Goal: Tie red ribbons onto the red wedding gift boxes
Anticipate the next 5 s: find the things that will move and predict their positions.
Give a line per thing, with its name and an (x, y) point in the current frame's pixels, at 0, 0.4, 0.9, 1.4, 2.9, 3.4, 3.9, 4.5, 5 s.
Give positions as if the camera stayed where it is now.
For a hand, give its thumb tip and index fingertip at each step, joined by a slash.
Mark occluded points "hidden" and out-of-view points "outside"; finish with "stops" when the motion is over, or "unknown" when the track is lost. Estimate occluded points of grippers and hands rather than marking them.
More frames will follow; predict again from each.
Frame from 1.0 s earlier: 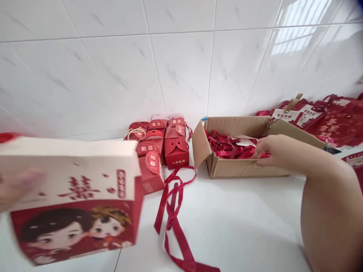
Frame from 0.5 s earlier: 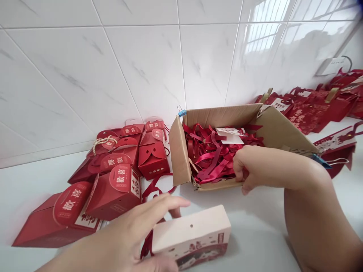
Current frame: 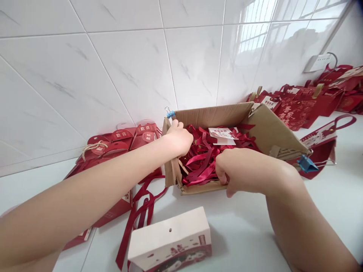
red strap handle with flower-shaped end: hidden hidden hidden (190, 115) (160, 160) (165, 140) (160, 139) (157, 146) (173, 152)
right hand: (235, 191)/(227, 184) (235, 193)/(227, 184) (231, 188)/(228, 182) (218, 165)/(217, 166) (161, 179)/(171, 178) (170, 155)/(175, 158) (161, 166)/(171, 166) (159, 180)/(163, 168) (164, 174)/(176, 165)

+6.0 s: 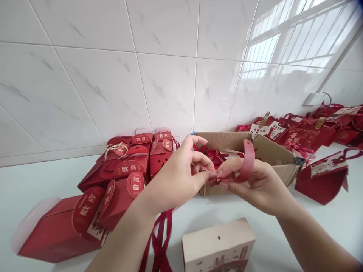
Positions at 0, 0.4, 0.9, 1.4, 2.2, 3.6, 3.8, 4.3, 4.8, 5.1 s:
cream-topped red gift box with cartoon couple: (218, 248) (218, 248) (218, 248) (218, 248) (209, 217) (232, 242) (211, 225) (213, 243) (228, 239) (224, 236)
red strap handle with flower-shaped end: (245, 168) (272, 236) (296, 255) outside (249, 262) outside (222, 263) outside outside (213, 230)
left hand: (217, 171)/(210, 147) (230, 189)/(222, 168) (243, 200)/(232, 172) unknown
right hand: (222, 185)/(222, 182) (233, 197)/(234, 208) (251, 209)/(255, 223) outside (227, 215)/(228, 224) (217, 242)/(228, 249) (218, 267)/outside (223, 259)/outside (226, 241)/(238, 255) (224, 265)/outside

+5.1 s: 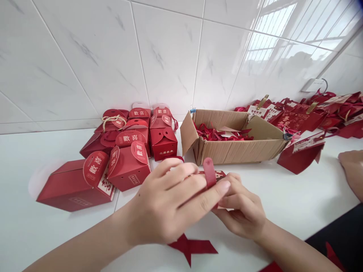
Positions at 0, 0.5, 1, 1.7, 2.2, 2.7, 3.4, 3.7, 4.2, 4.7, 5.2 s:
cream-topped red gift box with cartoon couple: (217, 181) (212, 182) (216, 180) (217, 176) (213, 182) (213, 181) (214, 187) (214, 189) (210, 194) (210, 190) (212, 190)
open cardboard box of ribbons: (233, 138) (233, 138) (233, 138) (233, 138) (233, 138) (233, 138) (233, 138) (233, 138) (233, 138) (230, 137) (210, 126)
red strap handle with flower-shaped end: (209, 174) (207, 196) (206, 196) (211, 213) (211, 209) (212, 208) (214, 204) (218, 210) (218, 195) (213, 172) (217, 170)
left hand: (207, 194)/(224, 186) (201, 183)/(212, 184) (202, 186)/(214, 188) (201, 198)/(223, 202) (198, 197)/(215, 196) (199, 197)/(216, 196) (198, 198)/(224, 180) (200, 199)/(224, 194) (203, 190)/(213, 177) (207, 195)/(197, 171) (207, 201)/(201, 173)
right hand: (215, 199)/(220, 210) (215, 198)/(219, 208) (216, 197)/(223, 207) (225, 197)/(229, 208) (217, 193)/(214, 190) (219, 195)/(220, 200) (222, 195)/(222, 205) (225, 198)/(225, 207) (220, 193)/(220, 193) (248, 143)/(256, 145) (224, 151)/(220, 146)

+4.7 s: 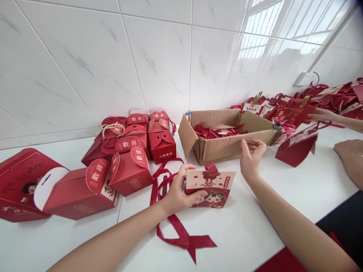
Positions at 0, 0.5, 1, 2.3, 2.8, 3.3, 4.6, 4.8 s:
cream-topped red gift box with cartoon couple: (210, 189) (215, 187) (223, 180) (263, 131) stops
open cardboard box of ribbons: (227, 136) (206, 126) stops
red strap handle with flower-shaped end: (211, 171) (215, 168) (229, 160) hidden hidden hidden hidden hidden
red gift box with bride and groom picture: (24, 181) (24, 181) (24, 181) (24, 181) (16, 199) outside (187, 158) (185, 166)
left hand: (207, 194)/(196, 171) (208, 199)/(200, 173) (209, 194)/(196, 165) (213, 209)/(209, 191) unknown
right hand: (244, 140)/(252, 142) (221, 150)/(218, 145) (231, 187)/(222, 177) (107, 133)/(86, 119) (14, 178)/(11, 168) (55, 6)/(56, 17) (193, 143)/(185, 131) (203, 137)/(197, 134)

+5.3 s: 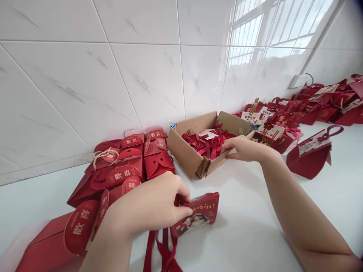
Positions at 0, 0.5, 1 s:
open cardboard box of ribbons: (209, 144) (220, 145) (221, 145)
left hand: (195, 207)/(188, 214) (195, 157)/(192, 153) (201, 165)/(193, 149)
right hand: (227, 156)/(223, 157) (232, 169)/(227, 165) (220, 178)/(213, 168)

